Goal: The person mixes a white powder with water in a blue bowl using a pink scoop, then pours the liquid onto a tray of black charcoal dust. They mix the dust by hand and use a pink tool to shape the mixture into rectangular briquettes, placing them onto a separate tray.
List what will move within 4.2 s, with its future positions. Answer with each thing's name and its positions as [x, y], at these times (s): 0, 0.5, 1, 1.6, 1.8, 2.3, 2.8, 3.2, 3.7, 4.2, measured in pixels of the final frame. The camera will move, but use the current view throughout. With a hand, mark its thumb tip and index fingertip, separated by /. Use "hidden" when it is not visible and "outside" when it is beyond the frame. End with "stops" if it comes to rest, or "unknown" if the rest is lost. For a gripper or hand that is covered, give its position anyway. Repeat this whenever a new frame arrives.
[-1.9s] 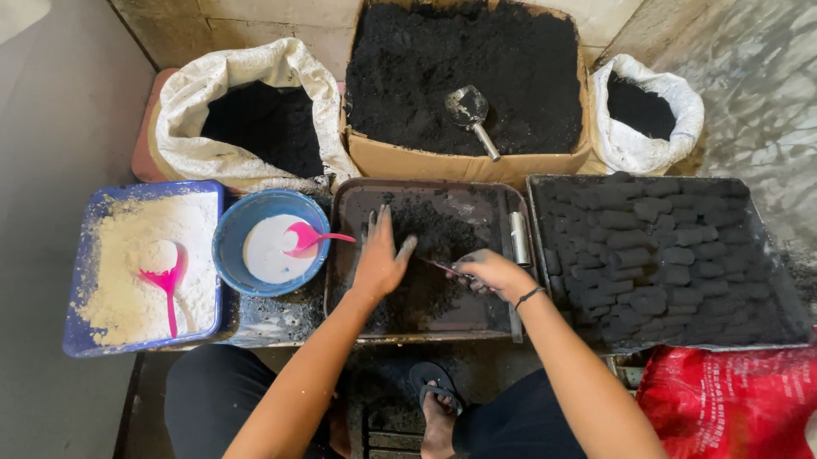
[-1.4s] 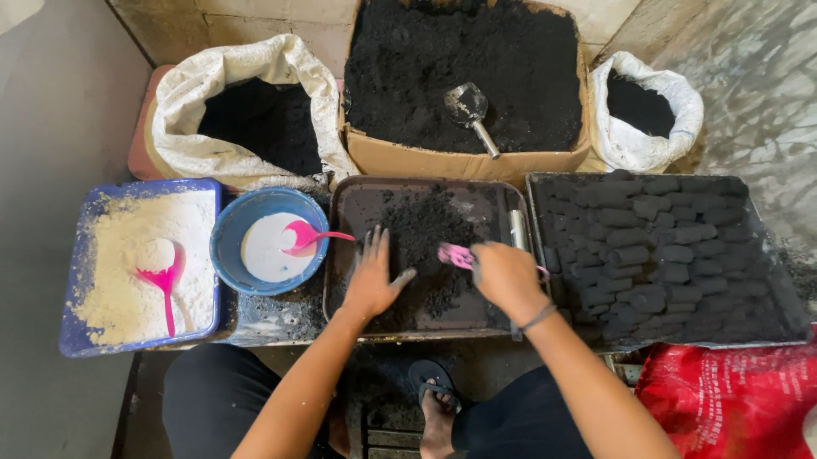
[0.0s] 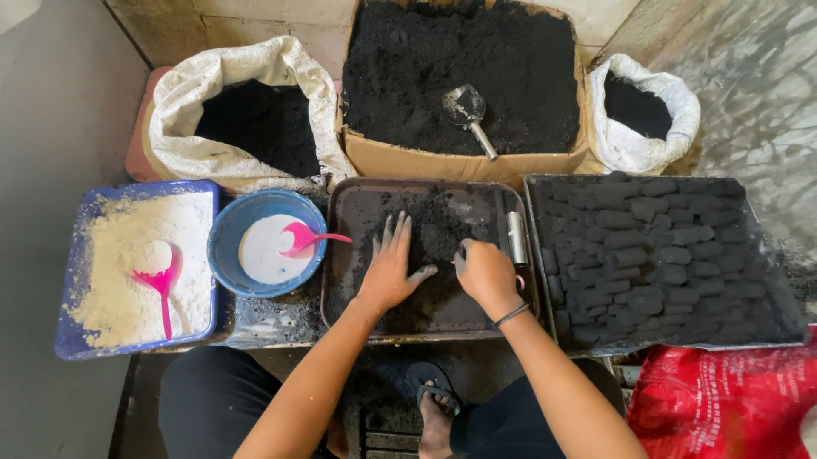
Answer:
pink plastic scraper tool: [490, 268] [448, 248] [486, 314] [402, 328] [383, 328] [430, 277] [445, 248] [446, 306] [377, 324] [375, 339]
left hand: [436, 268]/[411, 218] [440, 268]/[419, 220] [385, 271]/[369, 236] [377, 274]/[365, 251] [382, 280]/[368, 254] [404, 226]/[395, 201] [410, 241]/[413, 221] [366, 259]/[366, 239] [359, 252]/[358, 240] [358, 242]/[355, 234]
right hand: [453, 267]/[462, 258] [458, 263]/[454, 247] [501, 314]/[493, 303] [403, 324]/[408, 328] [381, 322]/[388, 327] [427, 276]/[428, 274] [457, 257]/[450, 246] [456, 315]/[453, 304] [392, 326]/[386, 319] [385, 339]/[386, 337]

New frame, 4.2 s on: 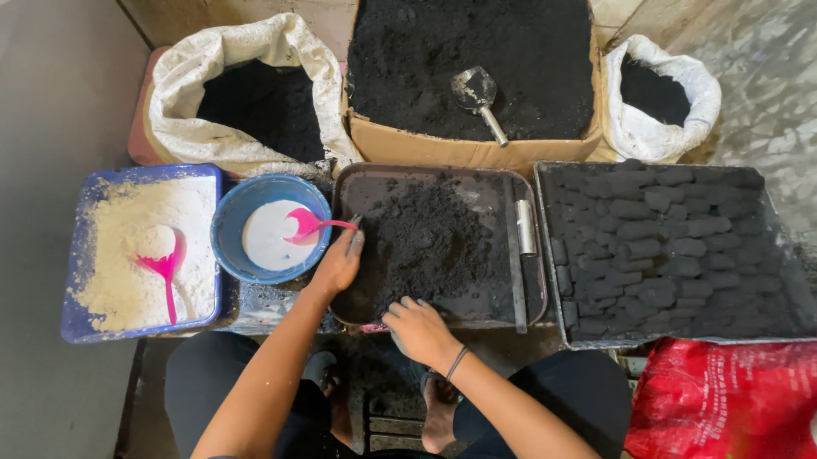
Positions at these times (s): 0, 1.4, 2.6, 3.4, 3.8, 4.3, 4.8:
pink plastic scraper tool: [380, 328] hidden [390, 317] [422, 264] [439, 235] [444, 267] [447, 294]
left hand: [362, 230]/[359, 221] [363, 224]/[355, 219] [361, 227]/[359, 224] [347, 232]/[346, 227] [386, 225]/[391, 214] [372, 235]/[365, 221] [375, 246]/[374, 227]
right hand: [391, 328]/[391, 326] [354, 303]/[354, 306] [393, 318]/[391, 319] [392, 272]/[393, 275] [434, 234]/[439, 231] [462, 279]/[457, 268] [432, 298]/[429, 300]

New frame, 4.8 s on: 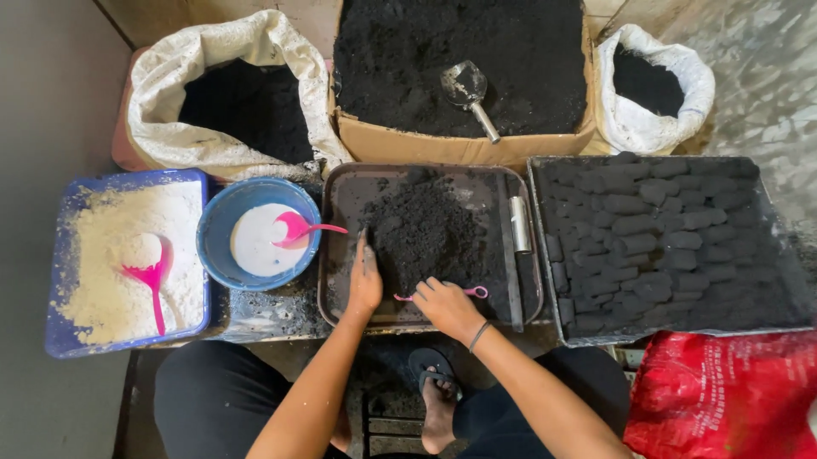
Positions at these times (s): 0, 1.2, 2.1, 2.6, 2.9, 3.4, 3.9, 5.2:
pink plastic scraper tool: [440, 296] [446, 245] hidden hidden hidden [488, 206] stops
left hand: [366, 248]/[365, 229] [409, 236]/[404, 215] [416, 289]/[379, 225] [417, 285]/[379, 224] [401, 261]/[383, 229] [427, 222]/[425, 206] [437, 220]/[432, 213] [430, 223]/[424, 220]
right hand: [426, 299]/[422, 301] [439, 244]/[444, 238] [419, 185]/[411, 168] [411, 191]/[408, 173] [413, 195]/[416, 177] [425, 230]/[428, 213] [430, 230]/[433, 216] [439, 215]/[440, 215]

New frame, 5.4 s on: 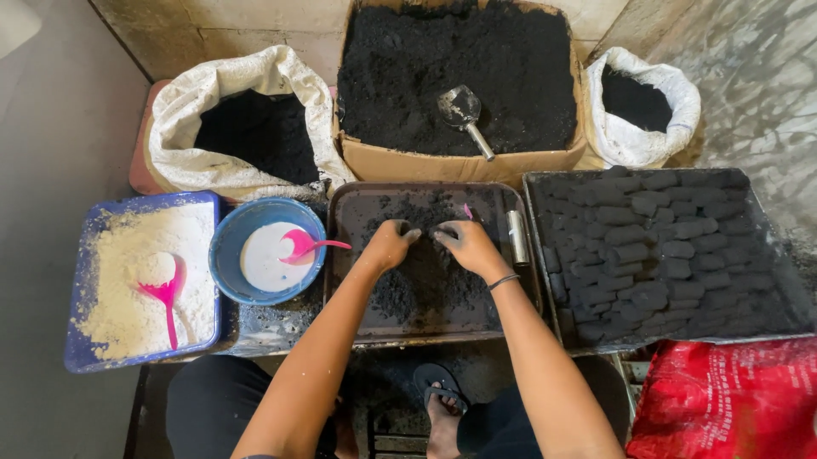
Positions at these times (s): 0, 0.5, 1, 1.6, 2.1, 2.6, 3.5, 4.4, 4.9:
left hand: [416, 233]/[415, 237] [414, 228]/[406, 228] [414, 233]/[410, 237] [414, 235]/[403, 232] [410, 234]/[411, 222] [423, 268]/[400, 229] [402, 246]/[398, 226] [416, 276]/[410, 228] [424, 274]/[413, 225]
right hand: [438, 232]/[438, 227] [439, 225]/[444, 218] [433, 230]/[436, 237] [433, 237]/[435, 233] [430, 242]/[429, 224] [425, 281]/[413, 235] [440, 250]/[425, 231] [439, 259]/[434, 232] [427, 253]/[430, 230]

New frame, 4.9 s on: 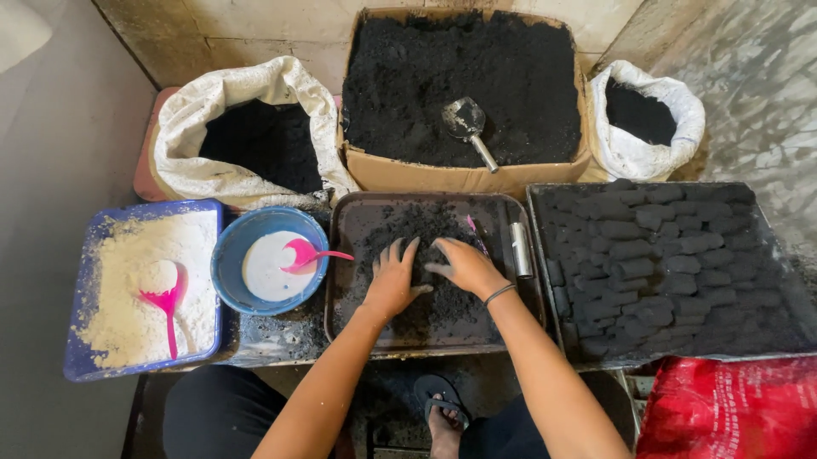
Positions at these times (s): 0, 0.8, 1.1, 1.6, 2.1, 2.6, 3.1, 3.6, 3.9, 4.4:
left hand: [426, 287]/[416, 238] [417, 282]/[412, 241] [420, 282]/[412, 240] [418, 285]/[409, 237] [394, 278]/[396, 243] [386, 263]/[391, 261] [406, 322]/[408, 249] [412, 297]/[408, 238] [405, 288]/[406, 246] [399, 264]/[401, 243]
right hand: [430, 267]/[433, 243] [435, 258]/[438, 241] [434, 259]/[435, 246] [431, 258]/[433, 247] [443, 255]/[439, 245] [438, 253]/[438, 245] [435, 318]/[427, 254] [436, 289]/[424, 240] [439, 282]/[427, 246] [450, 259]/[434, 244]

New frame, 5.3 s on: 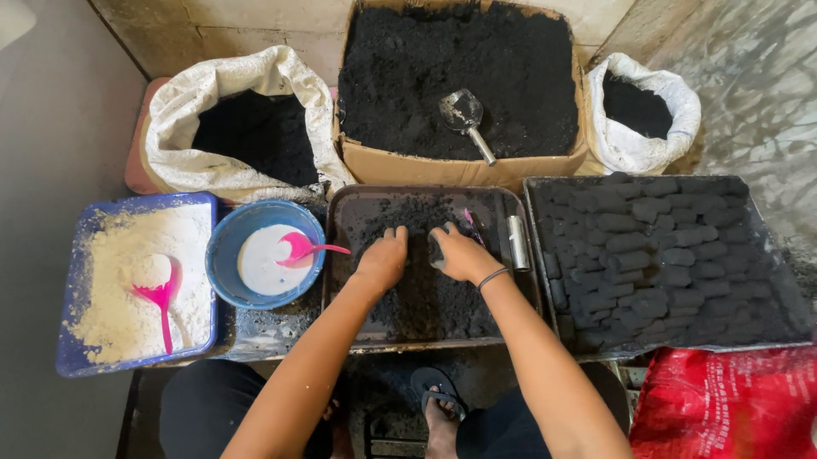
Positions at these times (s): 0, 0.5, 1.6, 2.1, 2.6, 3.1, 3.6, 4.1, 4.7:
left hand: [404, 262]/[397, 238] [402, 250]/[402, 236] [403, 296]/[407, 235] [397, 272]/[401, 239] [391, 251]/[394, 236] [392, 254]/[394, 237] [396, 260]/[396, 241] [403, 258]/[409, 231] [405, 258]/[417, 234]
right hand: [433, 267]/[432, 237] [429, 261]/[430, 235] [433, 298]/[418, 234] [431, 269]/[424, 237] [454, 251]/[437, 231] [438, 255]/[428, 242] [441, 262]/[432, 238] [450, 256]/[438, 232] [443, 248]/[435, 241]

